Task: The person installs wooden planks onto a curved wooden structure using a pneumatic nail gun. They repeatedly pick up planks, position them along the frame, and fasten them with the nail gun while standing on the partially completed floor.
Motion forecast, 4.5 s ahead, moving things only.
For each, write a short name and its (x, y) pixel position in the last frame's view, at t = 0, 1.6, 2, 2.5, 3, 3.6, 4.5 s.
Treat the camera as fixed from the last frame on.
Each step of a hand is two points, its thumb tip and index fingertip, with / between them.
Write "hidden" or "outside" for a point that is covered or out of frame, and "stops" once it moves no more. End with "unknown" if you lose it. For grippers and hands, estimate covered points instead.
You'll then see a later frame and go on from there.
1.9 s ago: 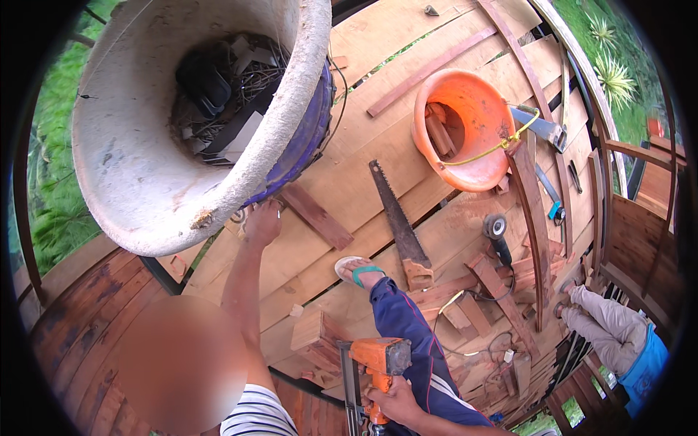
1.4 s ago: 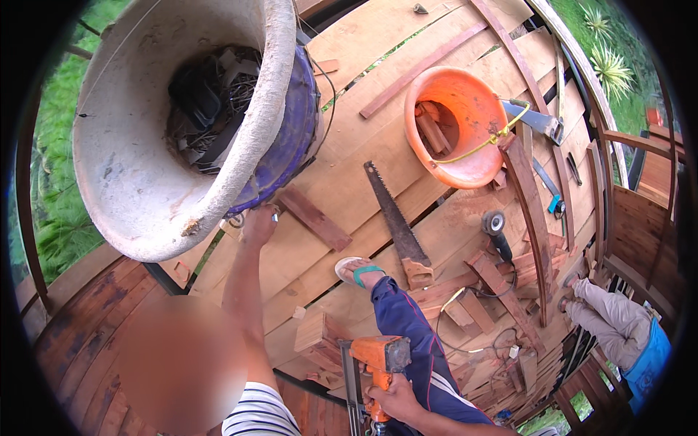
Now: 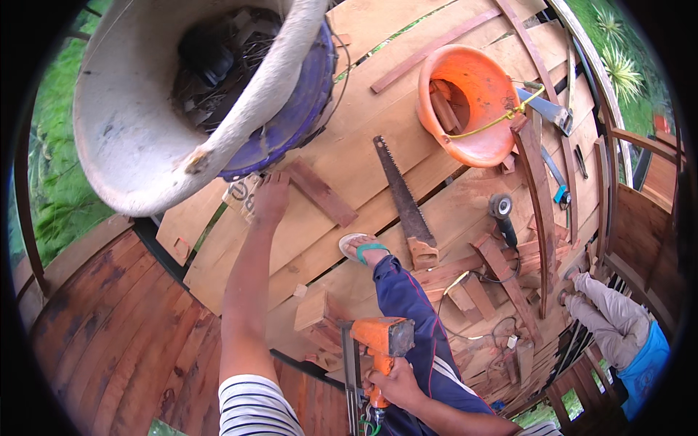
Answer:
orange pneumatic nail gun: (380, 349) outside outside outside outside outside outside
green coiled air hose: (369, 427) outside outside outside outside outside outside
left hand: (287, 183)/(288, 176) outside outside outside outside outside outside
right hand: (369, 373)/(367, 362) outside outside outside outside outside outside

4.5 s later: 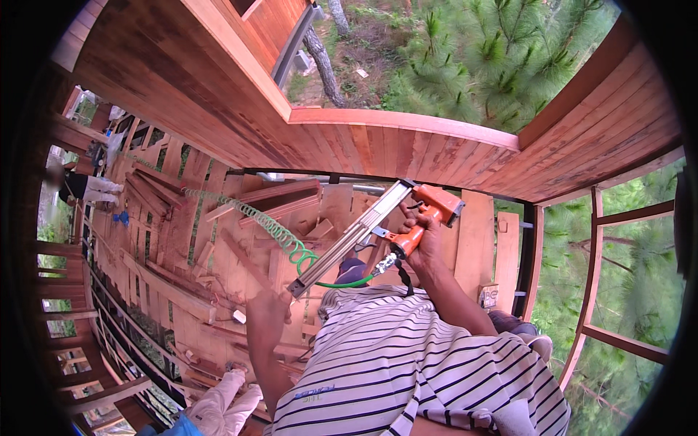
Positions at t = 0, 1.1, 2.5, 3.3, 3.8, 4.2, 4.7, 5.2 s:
orange pneumatic nail gun: (420, 218) (426, 212) (390, 230) (377, 86) (366, 88) (354, 88) (341, 99) (345, 99)
green coiled air hose: (277, 233) (275, 243) (260, 207) (299, 114) (317, 118) (330, 131) (332, 135) (327, 136)
left hand: (289, 293)/(286, 307) (371, 258)/(347, 255) (263, 203)/(259, 209) (223, 48)/(179, 46) (220, 45)/(176, 46) (222, 45)/(169, 57) (218, 49)/(180, 42) (220, 45)/(188, 40)
right hand: (417, 216)/(404, 204) (414, 220)/(415, 208) (378, 238)/(378, 231) (371, 88)/(374, 98) (364, 88)/(363, 96) (353, 88)/(351, 97) (341, 97)/(340, 106) (344, 99)/(342, 106)

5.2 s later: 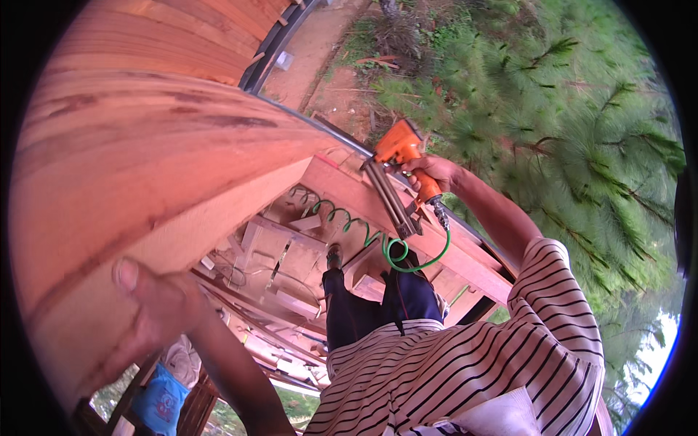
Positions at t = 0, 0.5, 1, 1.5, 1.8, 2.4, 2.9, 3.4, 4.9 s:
orange pneumatic nail gun: (405, 161) (397, 276) (394, 288) (396, 293) (412, 310) (535, 320) (513, 310) (510, 315) (508, 299)
green coiled air hose: (351, 223) (283, 240) (289, 228) (275, 215) (239, 238) (334, 270) (360, 303) (331, 275) (379, 264)
short dark-stained wooden plank: hidden (276, 263) (283, 229) (275, 249) (276, 275) (205, 392) outside hidden (389, 160)
left hand: (119, 275)/(61, 345) (181, 245)/(159, 233) (301, 251)/(307, 233) (301, 261)/(303, 253) (273, 298)/(257, 280) (239, 392)/(210, 349) outside/(288, 421) unknown
right hand: (404, 165)/(395, 166) (387, 289)/(391, 273) (390, 292)/(392, 282) (394, 299)/(398, 285) (404, 318)/(410, 296) (534, 321)/(528, 322) (511, 317)/(516, 284) (504, 316)/(511, 291) (496, 299)/(500, 290)

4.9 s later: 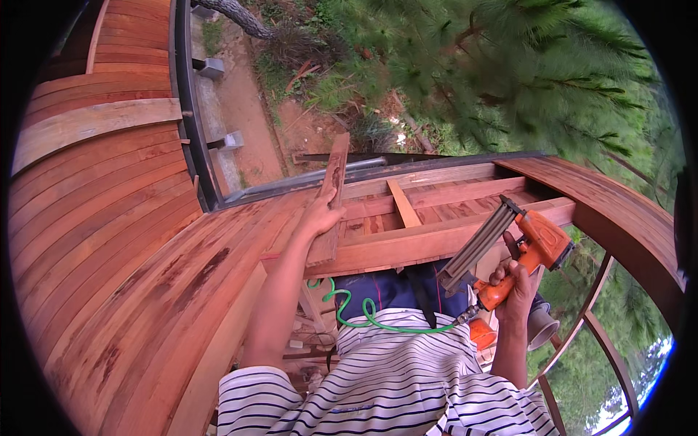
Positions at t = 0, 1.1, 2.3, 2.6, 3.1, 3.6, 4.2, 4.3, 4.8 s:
orange pneumatic nail gun: (529, 250) (494, 214) (419, 183) (348, 199) (346, 206) (343, 209) (339, 209) (340, 210) (461, 193)
green coiled air hose: (365, 311) (355, 293) (366, 278) (370, 268) (367, 268) (366, 267) (368, 271) (371, 272) (374, 289)
short dark-stained wooden plank: (330, 196) (330, 220) (330, 221) (330, 241) (334, 236) (334, 233) (328, 216) (328, 217) (318, 222)
left hand: (340, 213)/(328, 191) (344, 238)/(333, 221) (345, 226)/(335, 224) (342, 226)/(343, 224) (337, 226)/(340, 227) (339, 231)/(343, 227) (342, 219)/(346, 222) (341, 220)/(346, 222) (342, 220)/(331, 227)
right hand: (512, 263)/(516, 242) (480, 228)/(484, 211) (421, 209)/(411, 196) (359, 212)/(351, 212) (359, 220)/(352, 224) (356, 222)/(346, 224) (350, 225)/(345, 228) (351, 228)/(348, 230) (454, 210)/(451, 194)

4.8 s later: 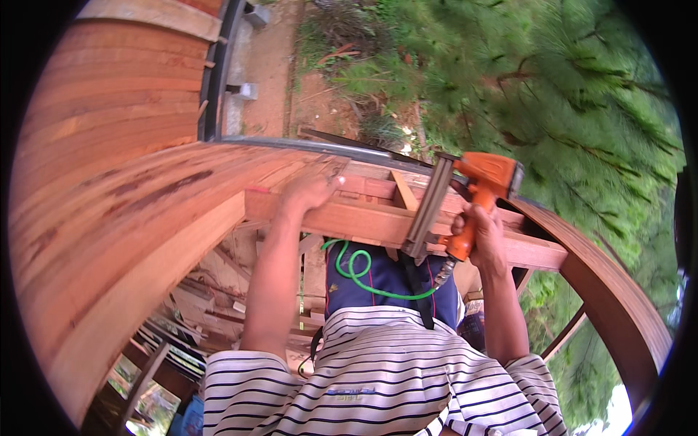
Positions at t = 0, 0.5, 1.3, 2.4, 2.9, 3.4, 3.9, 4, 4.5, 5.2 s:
orange pneumatic nail gun: (478, 195) (486, 295) (438, 331) (430, 322) (415, 326) (396, 329) (429, 318) (436, 315) (439, 309) (329, 246)
green coiled air hose: (356, 263) (322, 264) (319, 286) (275, 303) (271, 305) (268, 308) (312, 289) (317, 289) (312, 285) (268, 256)
short dark-stained wooden plank: (318, 174) (294, 200) stops
bundle of short wooden planks: hidden hidden hidden (277, 260) (266, 257) (259, 257) (299, 229) (298, 231) (297, 230) (283, 280)
left hand: (343, 182)/(326, 188) (280, 252)/(279, 249) (293, 219)/(294, 209) (290, 296)/(292, 290) (275, 286)/(269, 276) (273, 283)/(263, 275) (312, 253)/(301, 242) (314, 251)/(298, 240) (315, 243)/(293, 214) (294, 294)/(273, 267)
right hand: (467, 208)/(467, 193) (468, 305)/(468, 287) (429, 336)/(433, 327) (414, 333)/(424, 315) (398, 340)/(408, 317) (380, 346)/(389, 322) (413, 338)/(420, 314) (421, 334)/(425, 314) (426, 327)/(432, 303) (331, 271)/(337, 238)

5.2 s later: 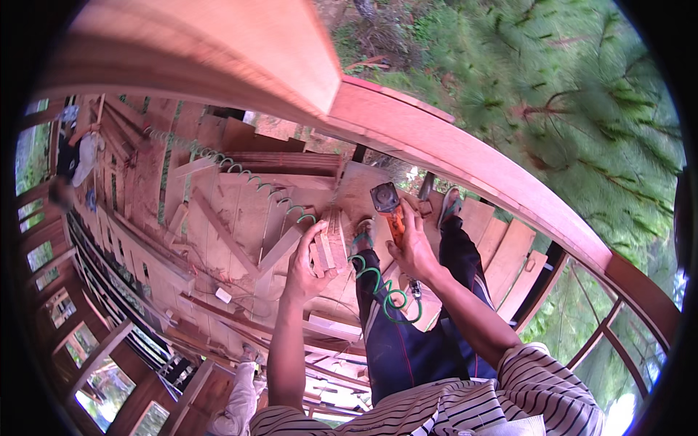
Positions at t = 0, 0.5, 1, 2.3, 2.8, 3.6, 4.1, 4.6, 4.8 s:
orange pneumatic nail gun: (393, 214) (301, 199) (314, 183) (294, 151) (286, 155) (301, 173) (312, 176) (289, 166) (330, 159)
green coiled air hose: (305, 216) (239, 218) (254, 213) (299, 232) (311, 236) (300, 236) (311, 241) (287, 232) (266, 213)
bundle of short wooden planks: (329, 246) (314, 252) (326, 225) (325, 189) (324, 189) (331, 208) (342, 210) (321, 202) (346, 205)
short reddish wooden plank: hidden hidden hidden (357, 244) (385, 232) (398, 225) (406, 227) (388, 230) (363, 241)
left hand: (344, 269)/(317, 227) (323, 260)/(291, 245) (326, 239)/(314, 228) (410, 247)/(392, 246) (462, 257)/(450, 259) (458, 248)/(443, 246) (470, 257)/(444, 252) (458, 266)/(435, 258) (439, 294)/(424, 280)
right hand: (390, 248)/(405, 204) (328, 265)/(300, 209) (336, 250)/(322, 202) (324, 192)/(304, 151) (325, 186)/(297, 154) (344, 215)/(314, 192) (350, 224)/(325, 192) (333, 204)/(308, 179) (357, 218)/(336, 187)

